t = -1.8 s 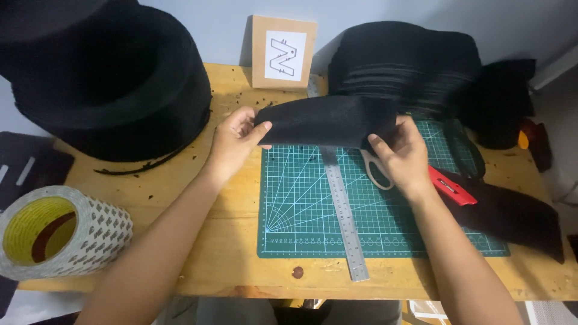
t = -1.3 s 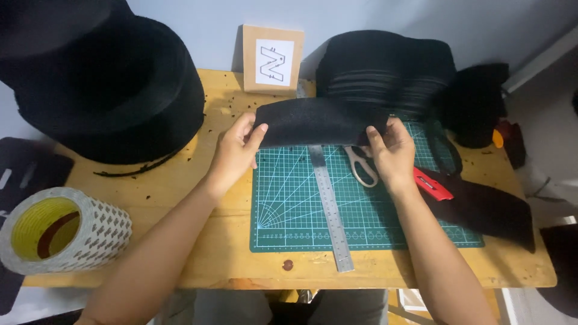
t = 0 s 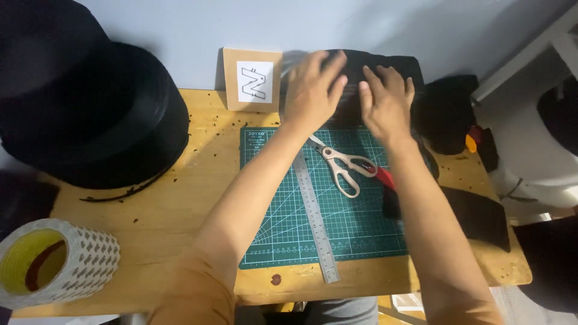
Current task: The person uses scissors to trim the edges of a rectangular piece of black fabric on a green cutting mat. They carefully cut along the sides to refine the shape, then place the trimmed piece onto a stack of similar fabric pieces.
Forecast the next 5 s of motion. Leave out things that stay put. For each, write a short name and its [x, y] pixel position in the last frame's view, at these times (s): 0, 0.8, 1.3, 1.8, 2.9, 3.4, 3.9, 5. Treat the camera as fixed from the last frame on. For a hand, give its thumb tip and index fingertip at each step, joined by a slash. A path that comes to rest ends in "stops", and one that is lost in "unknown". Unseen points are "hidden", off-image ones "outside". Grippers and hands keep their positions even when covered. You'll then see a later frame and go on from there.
rectangular black fabric piece: [461, 213] [461, 213] [461, 213] [461, 213] [461, 213] [461, 213] [461, 213] [441, 207]
left hand: [346, 78]/[344, 54] [288, 134]/[287, 119] [253, 188]/[255, 172] [250, 191]/[254, 172] [252, 195]/[256, 170] [253, 196]/[256, 170] [249, 199]/[255, 172] [250, 196]/[256, 166]
right hand: [363, 85]/[366, 69] [352, 105]/[360, 96] [293, 177]/[299, 160] [297, 179]/[299, 164] [297, 180]/[299, 167] [304, 173]/[306, 169] [318, 186]/[319, 175] [434, 204]/[450, 184]

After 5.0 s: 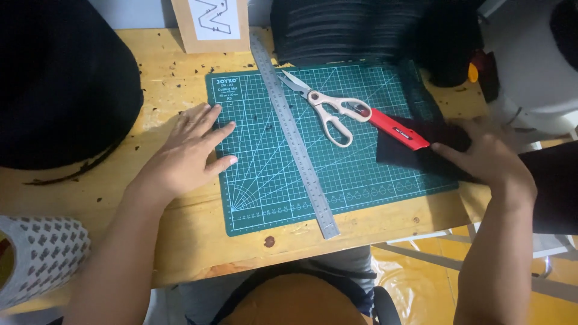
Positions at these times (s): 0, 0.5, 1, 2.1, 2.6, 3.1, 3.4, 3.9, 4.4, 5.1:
rectangular black fabric piece: [443, 149] [484, 153] [402, 159] [289, 191] [296, 189] [295, 185] [300, 185] [320, 184] [324, 184] [298, 189]
steel ruler: [291, 134] [291, 134] [291, 134] [291, 134] [291, 134] [290, 133] [294, 153] [256, 163] [249, 168] [210, 166]
left hand: [232, 158]/[234, 122] [233, 159]/[235, 125] [246, 155]/[247, 112] [236, 206]/[216, 174] [267, 252]/[253, 209] [266, 247]/[251, 206] [263, 242]/[255, 205] [282, 258]/[280, 218] [269, 290]/[272, 242] [220, 265]/[218, 226]
right hand: [435, 146]/[451, 122] [510, 125]/[509, 122] [451, 139]/[459, 129] [326, 213]/[330, 187] [328, 227]/[331, 193] [308, 264]/[316, 227] [314, 265]/[304, 249] [299, 289]/[281, 267] [307, 229]/[309, 198] [283, 233]/[278, 204]

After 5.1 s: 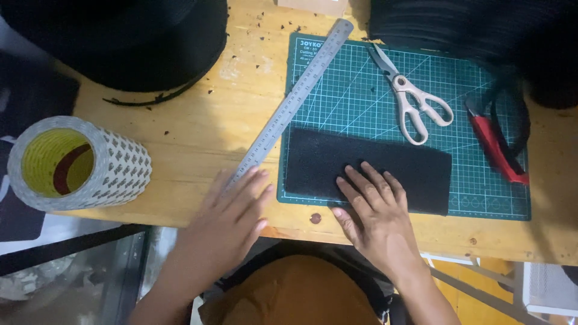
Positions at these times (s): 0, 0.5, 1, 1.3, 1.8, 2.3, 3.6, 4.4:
left hand: [266, 225]/[272, 188] [294, 215]/[300, 181] [292, 209]/[301, 186] [291, 208]/[303, 187] [287, 207]/[302, 188] [288, 205]/[301, 188] [264, 201]/[281, 175] [269, 204]/[289, 187]
right hand: [334, 212]/[338, 182] [416, 209]/[420, 186] [452, 196]/[439, 177] [453, 198]/[442, 179] [467, 202]/[447, 180] [463, 202]/[448, 180] [308, 180]/[298, 153] [306, 189]/[301, 155]

